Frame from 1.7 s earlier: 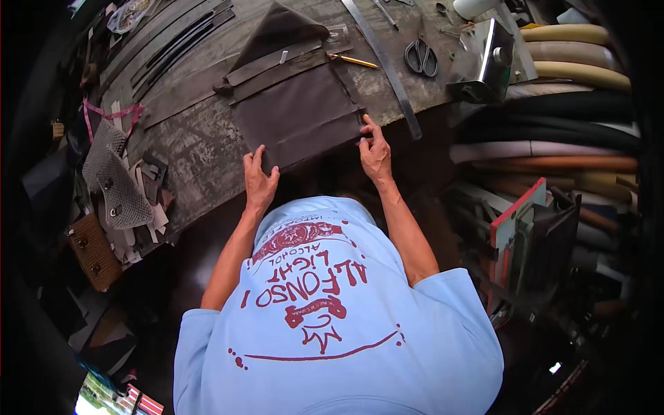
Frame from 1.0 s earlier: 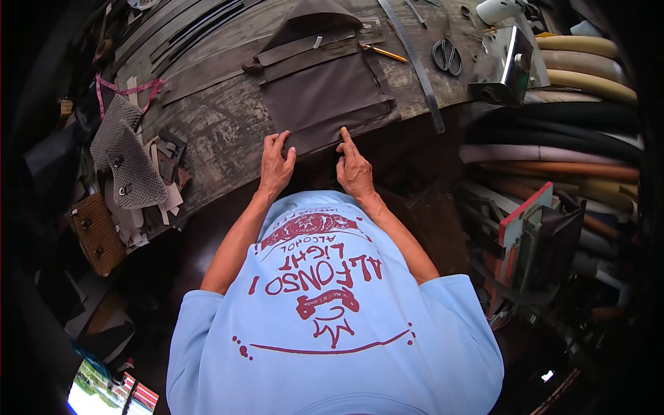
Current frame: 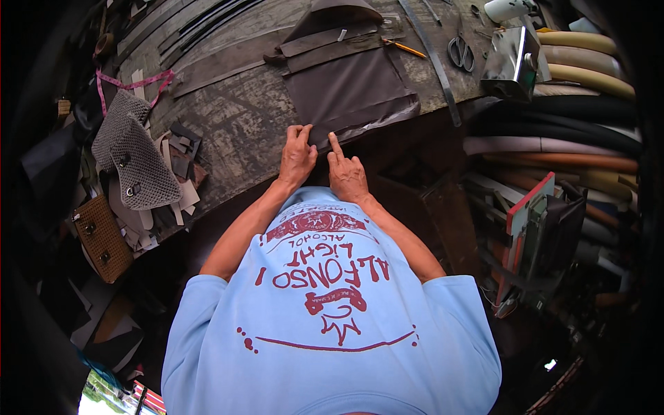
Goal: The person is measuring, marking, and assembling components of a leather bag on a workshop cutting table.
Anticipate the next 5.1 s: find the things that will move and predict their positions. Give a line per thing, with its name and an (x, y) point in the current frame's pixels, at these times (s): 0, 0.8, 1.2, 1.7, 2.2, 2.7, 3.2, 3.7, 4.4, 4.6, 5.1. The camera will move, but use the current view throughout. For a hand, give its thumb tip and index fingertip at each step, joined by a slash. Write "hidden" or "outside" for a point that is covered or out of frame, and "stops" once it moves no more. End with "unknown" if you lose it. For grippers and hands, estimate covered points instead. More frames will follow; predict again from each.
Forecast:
brown bag panel with zipper and lining: (343, 73) (343, 71) (346, 66) (345, 69) (296, 69) (302, 94) (287, 94) (298, 100) (300, 97) stops
left hand: (312, 147)/(312, 125) (317, 131)/(317, 122) (319, 119)/(322, 118) (312, 45)/(297, 33) (245, 79)/(242, 80) (272, 130)/(269, 139) (261, 136)/(255, 135) (268, 135)/(259, 134) (270, 137)/(262, 148) (274, 135)/(263, 150) (276, 133)/(266, 149)
right hand: (338, 167)/(336, 160) (337, 163)/(345, 143) (332, 137)/(334, 127) (331, 145)/(331, 138) (347, 137)/(345, 131) (392, 121)/(389, 115) (478, 112)/(483, 108) (478, 100)/(486, 102) (421, 138)/(422, 131) (386, 135)/(384, 116) (386, 146)/(384, 124)

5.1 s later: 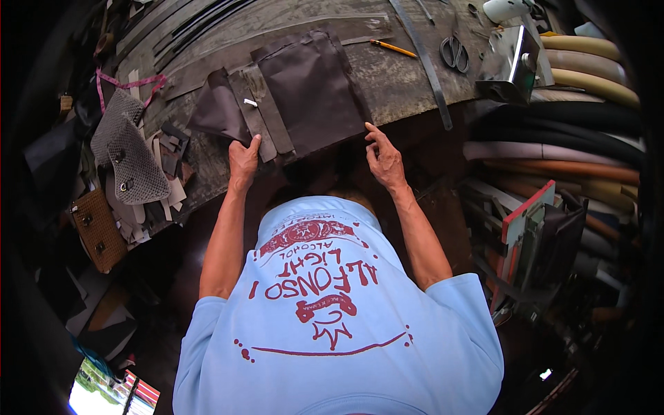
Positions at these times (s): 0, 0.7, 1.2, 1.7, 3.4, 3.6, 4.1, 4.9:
brown bag panel with zipper and lining: (290, 100) (290, 100) (288, 100) (289, 99) (269, 106) (271, 104) (272, 104) (258, 106)
left hand: (262, 134)/(253, 149) (261, 135)/(248, 151) (265, 135)/(251, 148) (267, 136)/(252, 149) (239, 146)/(232, 147) (245, 146)/(239, 150) (259, 145)/(245, 152) (259, 147)/(246, 151)
right hand: (373, 148)/(370, 126) (348, 160)/(352, 137) (318, 175)/(312, 164) (348, 158)/(349, 150) (478, 112)/(485, 111) (406, 136)/(410, 133) (290, 178)/(280, 154) (299, 178)/(294, 166)

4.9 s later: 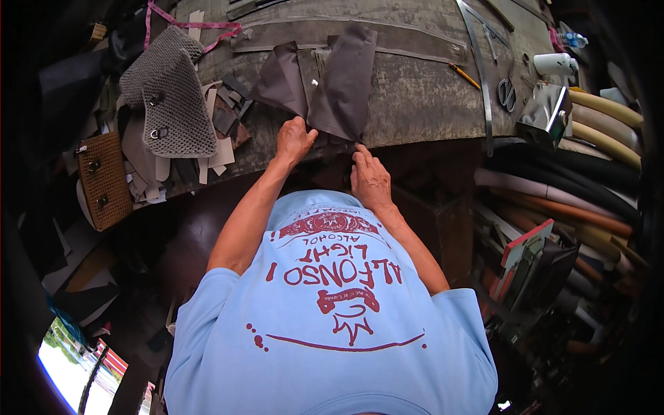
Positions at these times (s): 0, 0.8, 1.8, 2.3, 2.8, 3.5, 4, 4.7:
brown bag panel with zipper and lining: (332, 88) (331, 79) (349, 85) (353, 88) (353, 88) (354, 84) (363, 81) (365, 82)
long wide brown leather strip: (337, 31) (337, 31) (337, 31) (349, 29) (350, 9) (344, 4) stops
long steel ruler: (478, 62) (478, 62) (478, 62) (478, 62) (478, 62) (478, 62) (476, 56) (422, 61)
left hand: (317, 129)/(301, 130) (325, 129)/(306, 131) (302, 123)/(292, 131) (352, 38)/(354, 22) outside (395, 86)/(394, 63) (408, 76)/(405, 51) (425, 140)/(431, 125)
right hand: (357, 169)/(356, 156) (327, 139)/(332, 126) (420, 133)/(422, 133) (414, 141)/(424, 134) (411, 146)/(422, 138) (451, 141)/(463, 136) (479, 145)/(493, 129) (440, 166)/(448, 147)

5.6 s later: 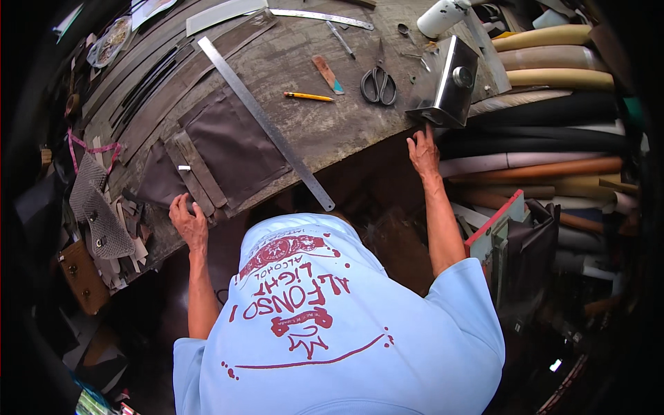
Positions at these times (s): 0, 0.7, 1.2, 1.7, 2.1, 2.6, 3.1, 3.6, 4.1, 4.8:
left hand: (194, 205)/(187, 195) (205, 184)/(194, 170) (199, 175)/(188, 160) (203, 170)/(193, 150) (203, 169)/(193, 151) (196, 174)/(185, 153) (196, 190)/(188, 172) (203, 188)/(193, 170) (206, 189)/(197, 164) (209, 189)/(196, 165)
right hand: (409, 139)/(417, 137) (418, 141)/(426, 138) (240, 160)/(222, 145) (235, 170)/(216, 163) (220, 158)/(211, 155) (342, 165)/(340, 155) (413, 134)/(424, 134) (424, 139)/(432, 138) (265, 165)/(250, 151) (248, 188)/(229, 188)

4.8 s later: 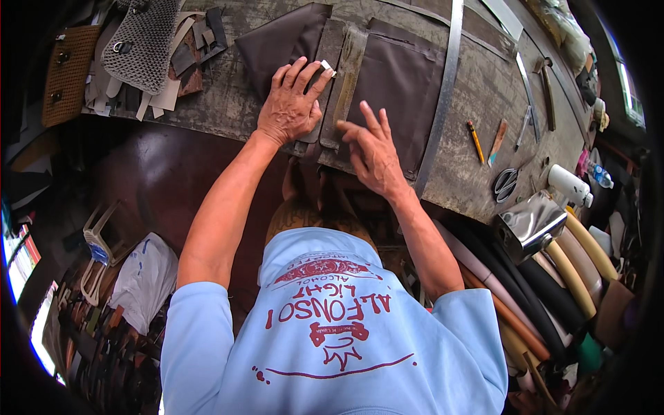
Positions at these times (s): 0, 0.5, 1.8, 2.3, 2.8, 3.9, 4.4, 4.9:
right hand: (360, 148)/(347, 132) (358, 147)/(347, 138) (354, 130)/(343, 121) (355, 146)/(343, 139) (348, 156)/(339, 148) (344, 177)/(347, 159) (366, 104)/(368, 88) (360, 99)/(354, 86)

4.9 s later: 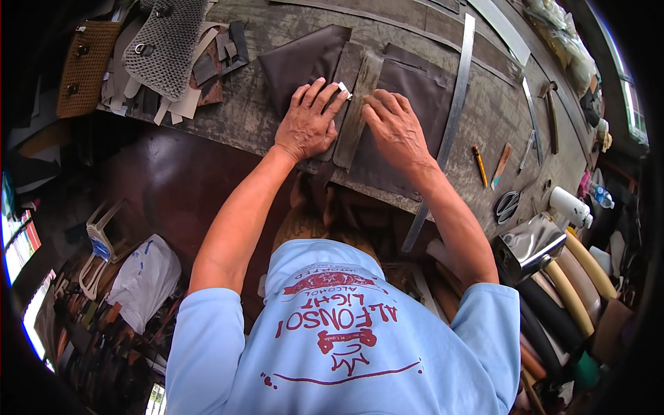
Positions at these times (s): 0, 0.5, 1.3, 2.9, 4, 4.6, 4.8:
long steel ruler: (454, 116) (454, 116) (454, 116) (465, 124) (510, 154) stops
right hand: (372, 121)/(367, 108) (370, 132)/(367, 119) (360, 149)/(356, 135) (421, 216)/(449, 207) (389, 187)/(398, 174) (356, 218)/(369, 212) (348, 218)/(362, 211)

